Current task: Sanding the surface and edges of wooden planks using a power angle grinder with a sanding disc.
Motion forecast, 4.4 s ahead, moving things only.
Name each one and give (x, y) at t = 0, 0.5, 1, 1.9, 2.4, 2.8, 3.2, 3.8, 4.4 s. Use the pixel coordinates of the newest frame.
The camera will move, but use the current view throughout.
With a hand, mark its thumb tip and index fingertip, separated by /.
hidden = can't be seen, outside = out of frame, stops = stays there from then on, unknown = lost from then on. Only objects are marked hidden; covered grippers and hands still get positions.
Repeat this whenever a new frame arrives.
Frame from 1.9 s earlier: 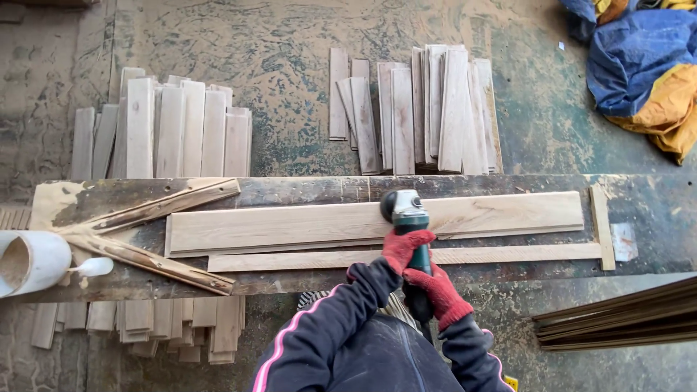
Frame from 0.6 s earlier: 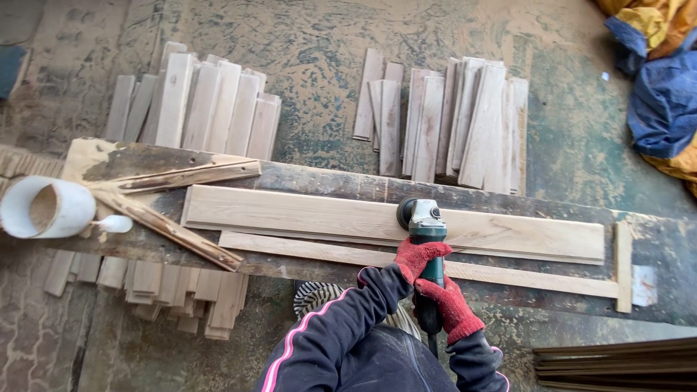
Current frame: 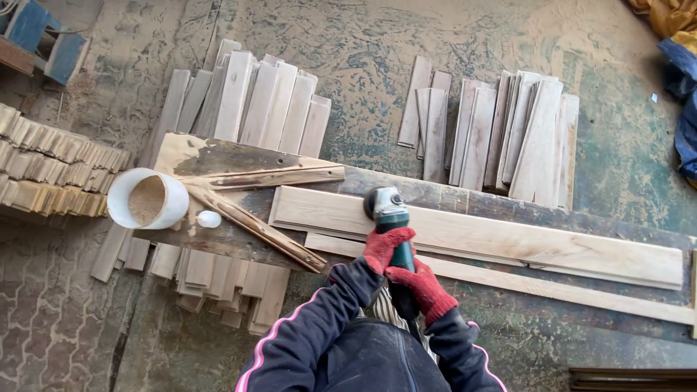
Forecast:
teal angle grinder: (394, 234) (375, 231) (494, 253) (361, 241) (422, 246) (501, 264) (476, 262) (374, 241) (355, 228)
left hand: (412, 234)/(403, 229) (394, 227)/(386, 228) (509, 254)/(496, 247) (382, 240)/(371, 239) (438, 245)/(430, 243) (515, 269)/(498, 257) (495, 270)/(484, 261) (395, 239)/(384, 237) (377, 222)/(368, 223)
right hand: (383, 275)/(393, 272) (365, 268)/(373, 262) (474, 283)/(478, 283) (351, 286)/(363, 277) (410, 287)/(417, 280) (478, 296)/(484, 296) (466, 301)/(463, 297) (364, 286)/(376, 281) (343, 270)/(356, 264)

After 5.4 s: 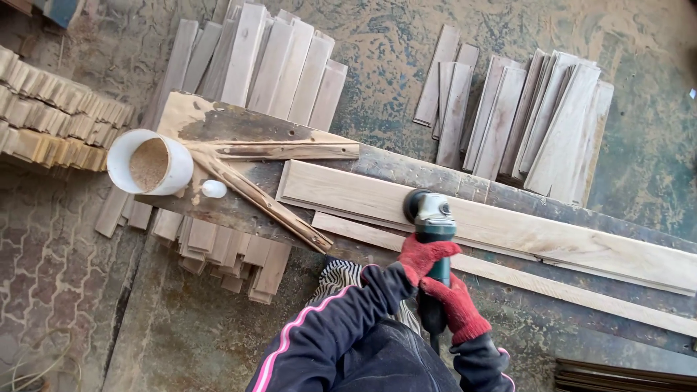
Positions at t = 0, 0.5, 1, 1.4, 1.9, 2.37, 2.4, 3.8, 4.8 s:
teal angle grinder: (436, 243) (347, 223) (455, 248) (407, 231) (356, 211) (378, 219) (371, 217) (531, 254) (477, 250)
left hand: (453, 250)/(445, 242) (366, 225)/(363, 222) (471, 258)/(460, 248) (425, 236)/(416, 231) (379, 209)/(371, 208) (398, 220)/(389, 216) (391, 218)/(383, 215) (545, 259)/(526, 250) (491, 252)/(474, 243)
right hand: (426, 283)/(425, 277) (352, 266)/(355, 253) (443, 288)/(441, 284) (398, 275)/(401, 269) (341, 251)/(353, 247) (357, 255)/(368, 254) (353, 254)/(364, 252) (527, 291)/(526, 289) (469, 291)/(473, 286)

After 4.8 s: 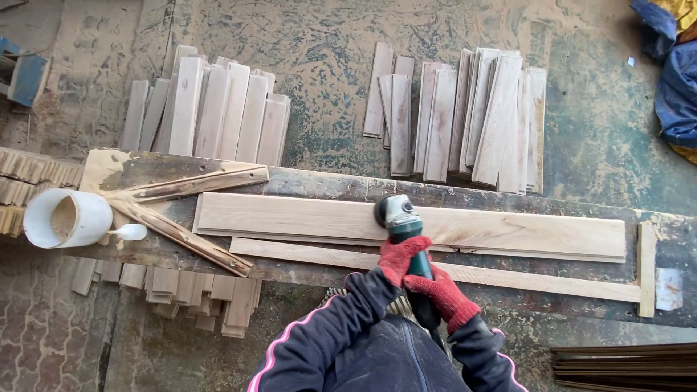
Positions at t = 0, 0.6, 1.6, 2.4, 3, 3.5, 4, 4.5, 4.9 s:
teal angle grinder: (409, 242) (429, 235) (473, 258) (438, 250) (419, 247) (325, 232) (436, 234) (489, 251) (423, 254)
left hand: (428, 241)/(416, 235) (448, 235)/(436, 229) (487, 261)/(475, 256) (458, 251)/(446, 247) (438, 247)/(425, 243) (339, 222)/(335, 226) (455, 234)/(441, 229) (512, 259)/(493, 248) (439, 261)/(430, 251)
right hand: (398, 283)/(408, 278) (423, 273)/(428, 266) (468, 299)/(472, 291) (431, 293)/(436, 285) (414, 289)/(420, 282) (325, 271)/(335, 261) (431, 275)/(436, 268) (486, 288)/(477, 284) (421, 293)/(417, 289)

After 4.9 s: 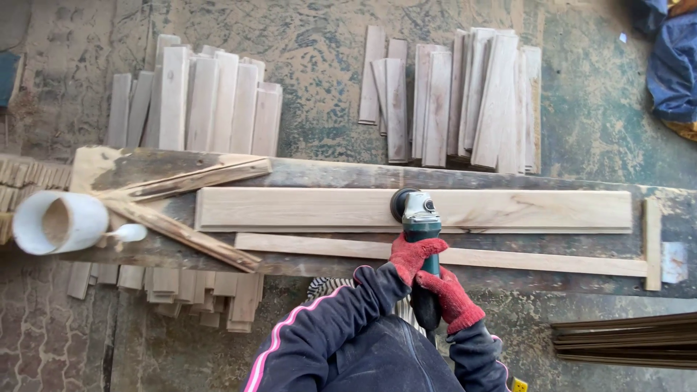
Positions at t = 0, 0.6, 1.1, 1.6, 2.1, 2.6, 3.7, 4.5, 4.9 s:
teal angle grinder: (423, 240) (355, 238) (379, 241) (340, 234) (447, 250) (399, 247) (442, 242) (332, 242) (409, 240)
left hand: (440, 246)/(429, 237) (378, 235)/(366, 231) (395, 242)/(383, 234) (364, 229)/(351, 228) (457, 251)/(441, 240) (411, 247)/(398, 242) (457, 249)/(446, 238) (353, 241)/(343, 238) (423, 247)/(414, 238)
right hand: (422, 278)/(418, 275) (347, 277)/(355, 273) (362, 281)/(372, 279) (336, 270)/(346, 265) (432, 281)/(437, 283) (385, 287)/(393, 286) (433, 273)/(425, 274) (328, 280)/(339, 276) (397, 276)/(399, 274)

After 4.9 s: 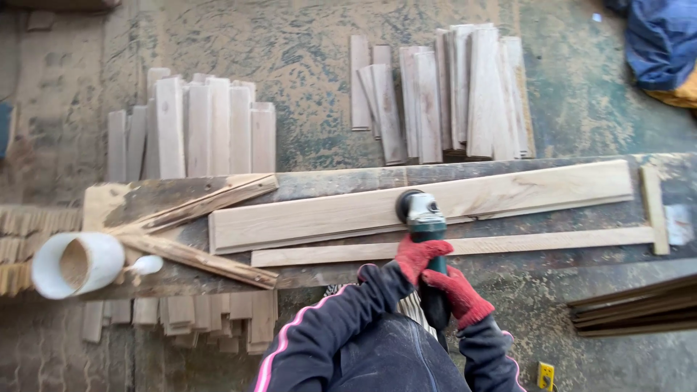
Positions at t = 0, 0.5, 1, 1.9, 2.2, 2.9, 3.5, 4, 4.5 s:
teal angle grinder: (429, 240) (619, 341) outside outside outside (662, 367) (666, 372) (658, 352) (606, 268)
long wide wooden plank: (423, 205) (423, 205) (433, 171) outside (490, 79) (396, 217) (403, 212) (424, 220) (416, 219)
left hand: (445, 246)/(434, 237) (504, 268)/(511, 237) (418, 193)/(406, 158) outside (502, 109)/(464, 80) (401, 227)/(403, 224) (412, 222)/(397, 191) (434, 234)/(417, 200) (374, 234)/(374, 229)
right hand: (422, 278)/(423, 274) (578, 364)/(574, 318) outside outside outside/(635, 374) (640, 381)/(624, 342) (644, 386)/(627, 349) (641, 370)/(624, 331) (577, 289)/(552, 256)

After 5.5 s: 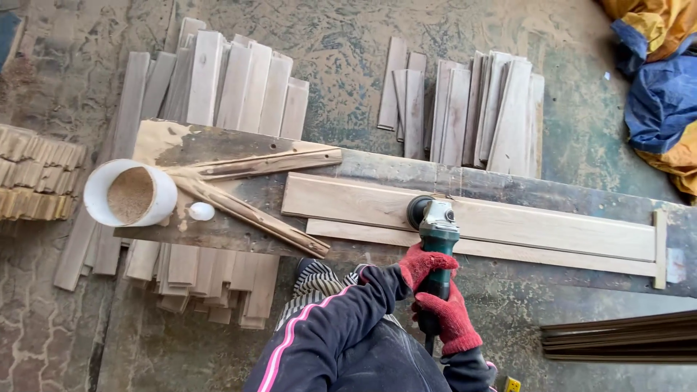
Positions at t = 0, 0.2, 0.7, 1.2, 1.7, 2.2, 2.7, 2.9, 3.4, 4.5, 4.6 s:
teal angle grinder: (438, 246) (441, 247) (432, 236) (405, 229) (358, 221) (355, 224) (414, 235) (373, 233) (438, 240) (372, 228) (365, 226)
left hand: (450, 265)/(449, 255) (455, 263)/(452, 254) (447, 248)/(444, 242) (420, 241)/(416, 235) (372, 229)/(372, 226) (376, 227)/(370, 226) (430, 251)/(422, 243) (393, 242)/(387, 237) (413, 278)/(445, 246) (389, 236)/(382, 230) (382, 233)/(376, 227)
right hand: (423, 297)/(428, 282) (425, 295)/(430, 283) (421, 285)/(425, 272) (399, 282)/(403, 266) (360, 272)/(365, 252) (349, 275)/(362, 258) (394, 285)/(407, 273) (365, 284)/(376, 266) (421, 288)/(432, 275) (365, 279)/(377, 268) (357, 276)/(370, 266)

